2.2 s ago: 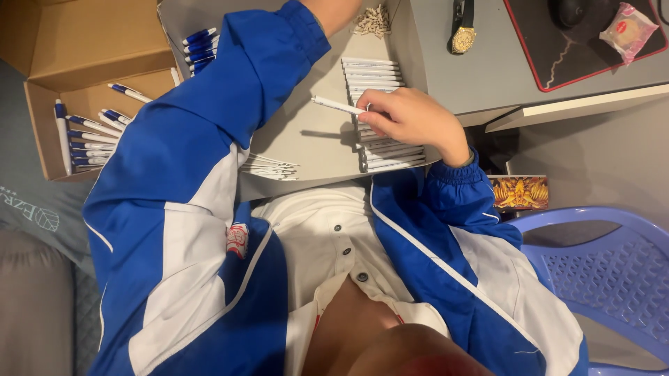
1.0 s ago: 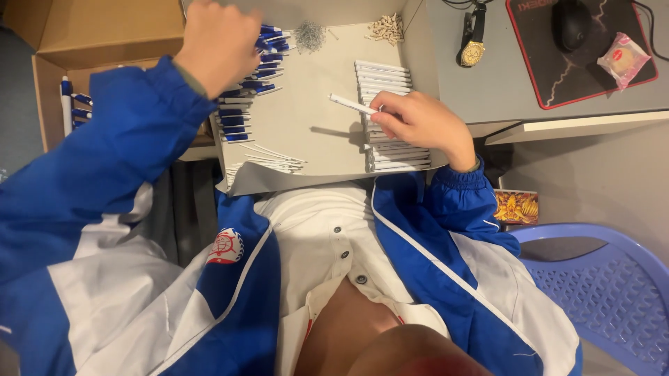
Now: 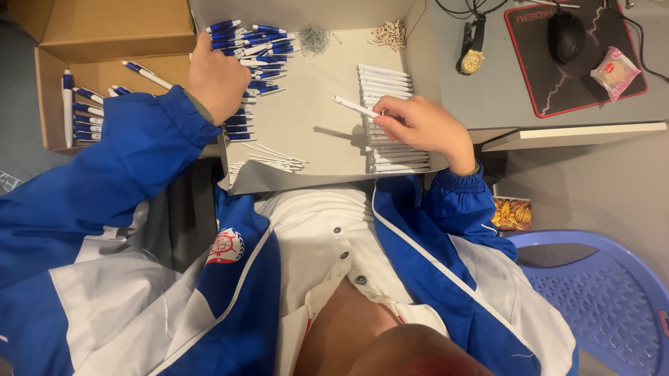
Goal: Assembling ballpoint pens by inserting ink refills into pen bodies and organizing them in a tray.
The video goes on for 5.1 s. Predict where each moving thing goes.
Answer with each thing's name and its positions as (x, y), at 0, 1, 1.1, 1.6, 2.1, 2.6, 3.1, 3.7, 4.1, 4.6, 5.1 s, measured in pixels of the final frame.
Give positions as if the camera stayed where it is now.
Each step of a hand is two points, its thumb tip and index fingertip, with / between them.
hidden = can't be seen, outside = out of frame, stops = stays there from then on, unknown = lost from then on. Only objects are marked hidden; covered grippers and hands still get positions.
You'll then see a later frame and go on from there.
white pen barrel: (363, 110) (359, 118) (359, 120) (360, 124) (360, 124) (361, 124) (362, 126) (370, 128) (370, 125) (382, 119) (384, 117)
left hand: (223, 81)/(223, 98) (277, 103)/(264, 88) (289, 109)/(277, 91) (332, 130)/(330, 119) (328, 127)/(326, 126) (330, 125)/(330, 129) (339, 129)/(336, 133) (344, 128)/(341, 134) (337, 126)/(335, 132) (317, 127)/(319, 128) (306, 125)/(312, 122)
right hand: (378, 118)/(380, 123) (375, 122)/(375, 124) (374, 123)/(375, 126) (374, 122)/(371, 125) (374, 122)/(373, 126) (376, 121)/(378, 125) (375, 124)/(375, 123) (373, 133)/(374, 124) (373, 128)/(364, 117) (383, 118)/(355, 113) (373, 117)/(361, 115)

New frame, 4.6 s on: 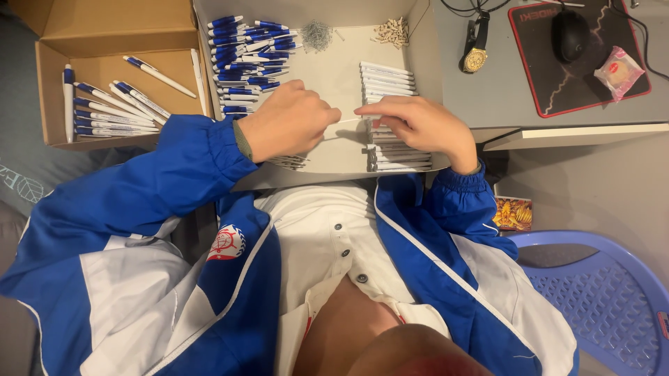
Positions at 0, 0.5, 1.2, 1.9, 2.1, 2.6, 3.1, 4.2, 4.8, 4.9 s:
thin white ink refill: (347, 121) (341, 122) (302, 144) (280, 152) (279, 153) (281, 154) hidden hidden hidden hidden
left hand: (319, 125)/(321, 126) (308, 123)/(314, 120) (274, 134)/(274, 133) (253, 134)/(249, 139) (249, 133)/(246, 139) (265, 128)/(263, 132) (348, 136)/(350, 111) (342, 129)/(349, 132) (334, 113)/(334, 118) (330, 108)/(331, 110)
right hand: (386, 117)/(357, 111) (376, 115)/(363, 113) (374, 120)/(368, 119) (377, 120)/(370, 118) (377, 120)/(369, 117) (389, 119)/(363, 107) (377, 125)/(365, 114) (377, 122)/(368, 113) (381, 122)/(370, 116) (388, 121)/(377, 116)

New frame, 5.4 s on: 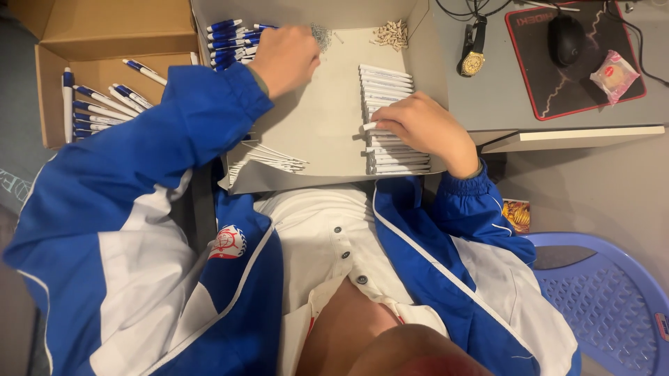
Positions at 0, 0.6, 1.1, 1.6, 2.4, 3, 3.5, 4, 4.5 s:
blue and white ballpoint pen: (153, 75) (153, 75) (153, 75) (153, 75) (153, 75) (161, 77) (154, 87) stops
blue and white ballpoint pen: (138, 99) (138, 99) (138, 99) (138, 99) (138, 99) (138, 99) (138, 99) (161, 101) (162, 105)
left hand: (309, 54)/(299, 65) (294, 31)/(304, 38) (298, 24)/(305, 38) (314, 37)/(299, 36) (172, 74)/(165, 65) (198, 103)/(190, 103) (194, 100)/(189, 95) (158, 102)/(156, 90) (161, 104)/(164, 98)
right hand: (377, 124)/(377, 123) (383, 124)/(382, 120) (384, 135)/(385, 132) (385, 143)/(380, 139) (379, 134)/(381, 137) (389, 125)/(380, 132) (385, 124)/(379, 125) stops

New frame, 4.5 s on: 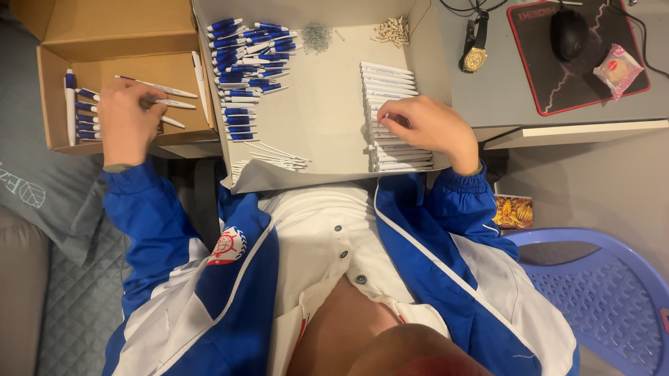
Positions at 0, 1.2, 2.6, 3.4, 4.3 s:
blue and white ballpoint pen: (160, 101) hidden (339, 127) stops
left hand: (161, 103)/(164, 97) (207, 84)/(227, 49) (303, 128)/(324, 119) (305, 135)/(311, 123) (298, 120)/(313, 115)
right hand: (384, 119)/(382, 123) (382, 121)/(381, 125) (371, 132)/(369, 132) (380, 122)/(379, 129) (373, 122)/(380, 129)

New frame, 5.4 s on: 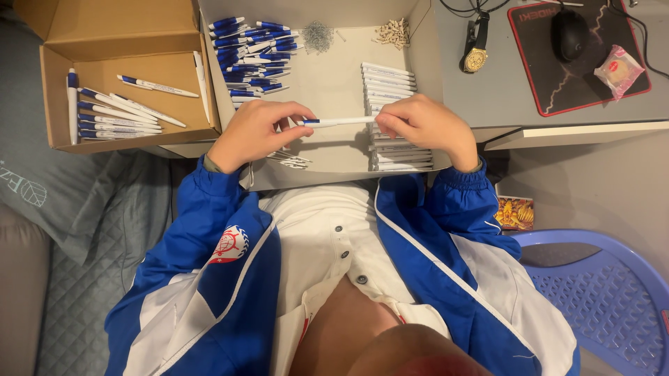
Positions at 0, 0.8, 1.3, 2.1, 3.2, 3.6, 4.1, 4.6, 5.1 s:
right hand: (379, 115)/(387, 133) (377, 118)/(383, 131) (375, 119)/(381, 130) (376, 120)/(379, 126) (376, 117)/(381, 128) (375, 122)/(376, 123) (378, 123)/(375, 117) (379, 117)/(378, 119) (376, 119)/(378, 131)

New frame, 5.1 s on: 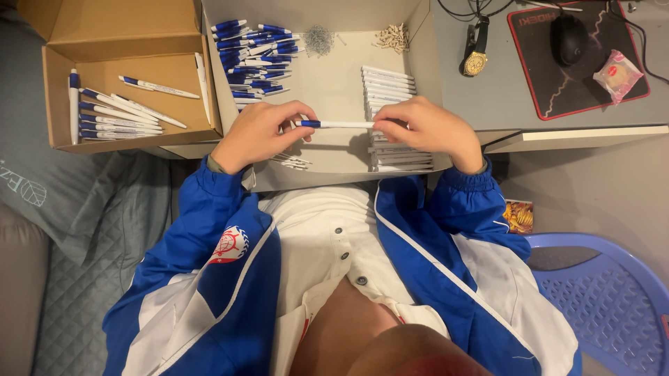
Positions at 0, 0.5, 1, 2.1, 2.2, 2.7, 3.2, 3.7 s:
right hand: (377, 121)/(378, 133) (375, 123)/(368, 125) (376, 124)/(369, 122) (376, 117)/(372, 126) (376, 117)/(374, 128) (377, 121)/(371, 123) stops

